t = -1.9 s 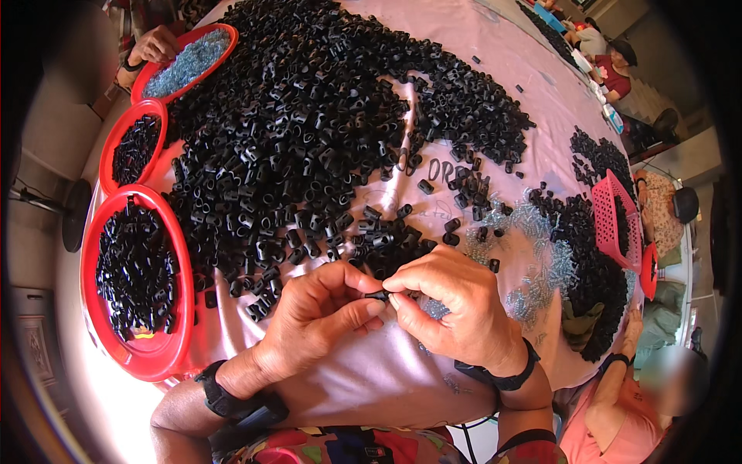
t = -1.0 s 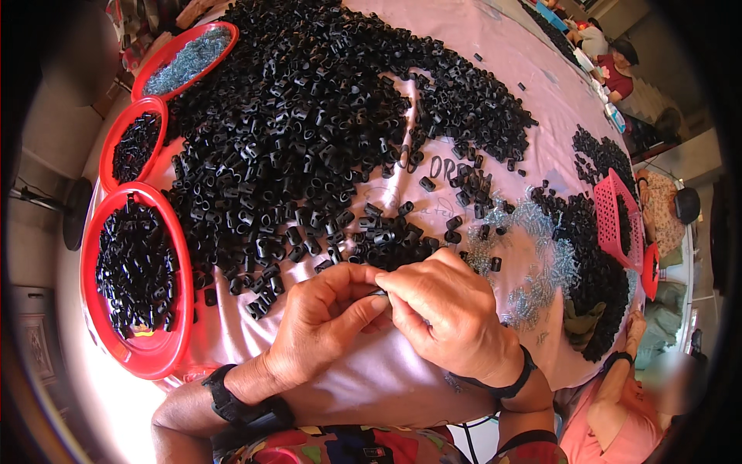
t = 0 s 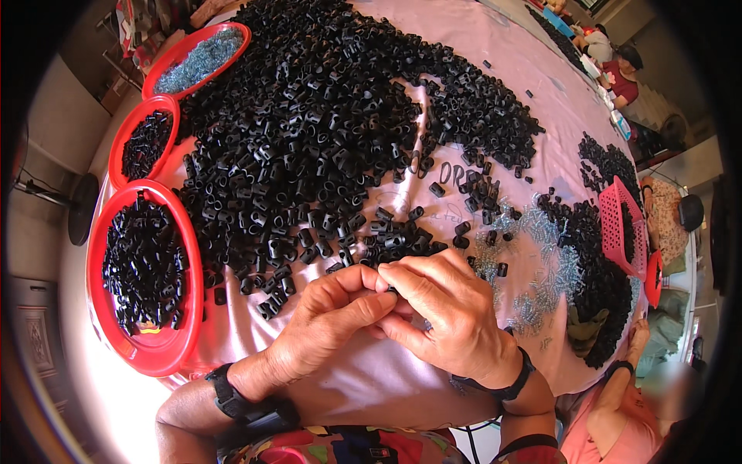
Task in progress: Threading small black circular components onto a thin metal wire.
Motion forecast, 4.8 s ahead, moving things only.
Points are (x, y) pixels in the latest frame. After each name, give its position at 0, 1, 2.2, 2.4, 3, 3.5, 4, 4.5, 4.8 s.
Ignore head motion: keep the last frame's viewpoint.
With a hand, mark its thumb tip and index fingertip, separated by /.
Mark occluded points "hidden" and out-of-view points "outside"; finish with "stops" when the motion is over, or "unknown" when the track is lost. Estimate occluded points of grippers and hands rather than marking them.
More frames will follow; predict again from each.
left hand: (383, 293)/(399, 292) (384, 294)/(402, 300) (111, 241)/(126, 229) (118, 236)/(140, 225) (358, 312)/(374, 290) (362, 318)/(381, 298) (373, 327)/(375, 298) (381, 320)/(387, 292) (383, 321)/(388, 293)
right hand: (386, 316)/(388, 267) (396, 305)/(400, 269) (435, 274)/(442, 275) (432, 287)/(445, 289) (437, 309)/(445, 300) (433, 311)/(437, 303) (422, 302)/(434, 300) (409, 313)/(408, 306) (409, 316)/(392, 297)

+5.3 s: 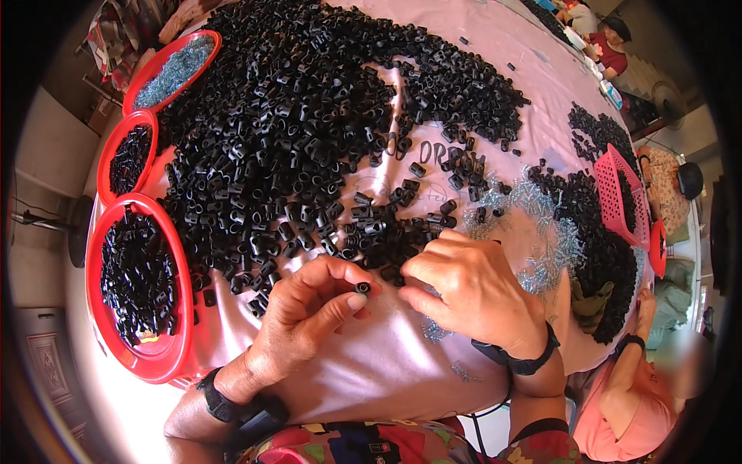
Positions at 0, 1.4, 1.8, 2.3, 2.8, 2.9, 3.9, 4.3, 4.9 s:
small black plastic insert: (363, 288) (374, 297) (374, 303) (373, 305) (370, 302) (373, 305) (369, 292) stops
left hand: (362, 299)/(365, 279) (369, 306)/(374, 289) (369, 312)/(368, 298) (369, 318)/(362, 303) (366, 314)/(360, 301) (366, 316)/(362, 306) (366, 297)/(374, 295) (365, 293)/(381, 288) (363, 297)/(382, 305)
right hand: (411, 288)/(424, 282) (394, 296)/(385, 285) (394, 303)/(387, 296) (389, 305)/(390, 305) (387, 302)/(389, 299) (387, 305)/(388, 302) (377, 317)/(365, 273) (373, 312)/(366, 269) (376, 309)/(372, 264)

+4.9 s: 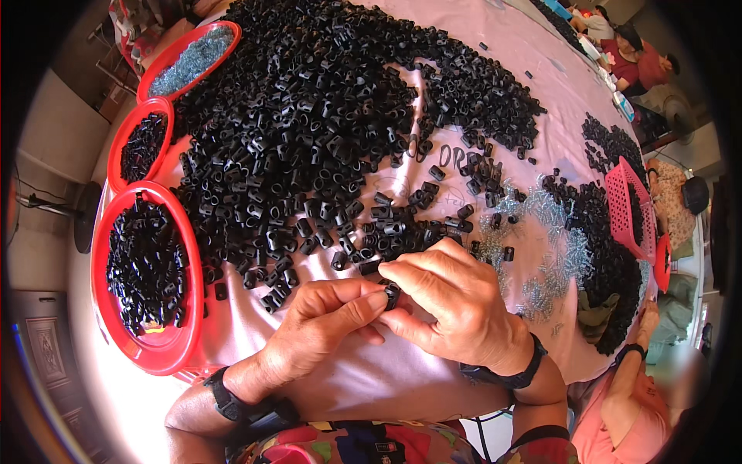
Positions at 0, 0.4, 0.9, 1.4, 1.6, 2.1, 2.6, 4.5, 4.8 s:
left hand: (378, 296)/(395, 306) (380, 300)/(396, 311) (364, 282)/(391, 292) (372, 296)/(400, 303) (373, 298)/(394, 301) (368, 306)/(395, 303) (362, 311)/(392, 304) (364, 303)/(382, 272) (367, 298)/(384, 270)
right hand: (390, 310)/(389, 265) (390, 312)/(388, 273) (387, 303)/(393, 261) (386, 311)/(383, 266) (384, 315)/(380, 266) (381, 323)/(376, 269) (380, 332)/(375, 275) (422, 282)/(435, 279) (422, 283)/(434, 281)

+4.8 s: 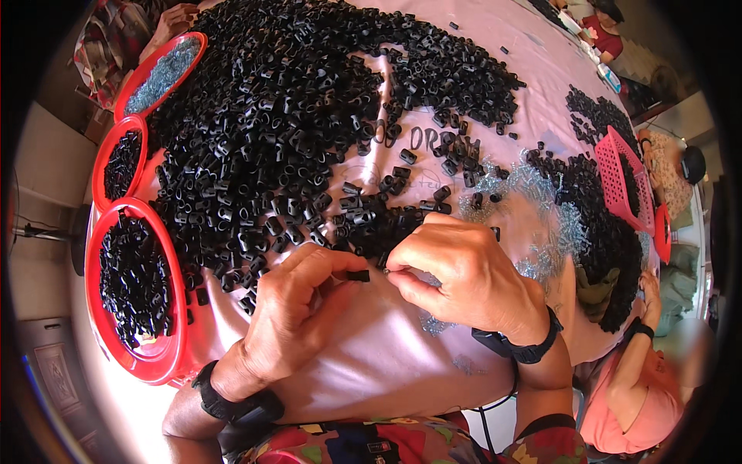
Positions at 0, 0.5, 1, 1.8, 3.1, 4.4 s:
small black plastic insert: (358, 276) (365, 280) (367, 281) (343, 271) (354, 278) (360, 281)
right hand: (400, 273)/(412, 270) (389, 277)/(388, 272) (394, 284)/(368, 264) (414, 243)/(403, 232) (375, 281)/(372, 267) (379, 278)/(364, 259)

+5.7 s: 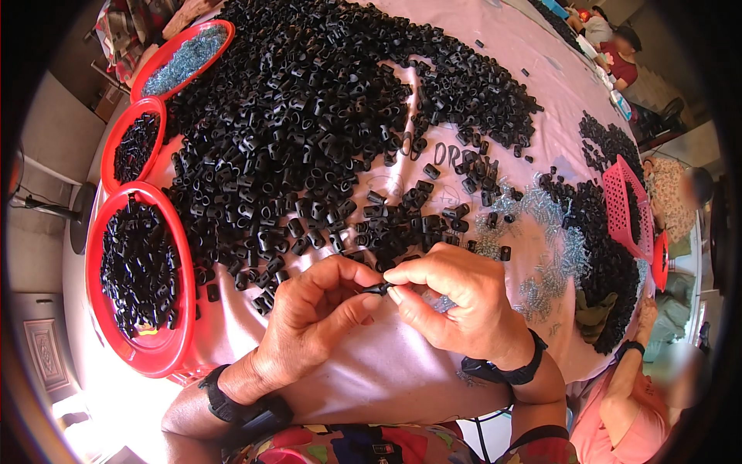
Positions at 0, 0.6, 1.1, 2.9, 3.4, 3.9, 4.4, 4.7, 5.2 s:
left hand: (370, 302)/(373, 278) (371, 308)/(369, 294) (370, 304)/(367, 289) (374, 291)/(385, 285) (384, 294)/(399, 310) (382, 293)/(395, 309) (379, 292)/(390, 314) (366, 281)/(395, 294) (372, 293)/(394, 292)
right hand: (397, 291)/(393, 276) (396, 298)/(398, 291) (392, 295)/(393, 286) (378, 310)/(375, 263) (390, 300)/(384, 266) (388, 299)/(381, 263) (387, 298)/(380, 266) (386, 300)/(383, 258) (377, 311)/(375, 257)

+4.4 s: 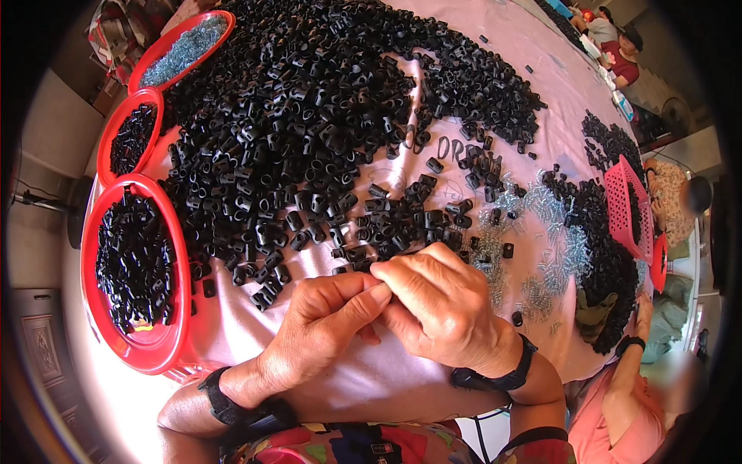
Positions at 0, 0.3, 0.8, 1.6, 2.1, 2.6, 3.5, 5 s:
black plastic cap: hidden (392, 290) (388, 287) (390, 293) (391, 293) (393, 299) (392, 294) (386, 305)
left hand: (381, 288)/(392, 311) (368, 277)/(397, 290) (375, 289)/(396, 288) (382, 314)/(390, 292) (368, 284)/(389, 289) (376, 292)/(395, 294) (381, 304)/(409, 295) (371, 296)/(402, 293)
right hand: (389, 295)/(382, 261) (388, 296)/(386, 253) (379, 307)/(378, 252) (383, 305)/(380, 256) (385, 302)/(376, 254) (382, 310)/(373, 260) (384, 311)/(377, 263) (389, 317)/(385, 269)

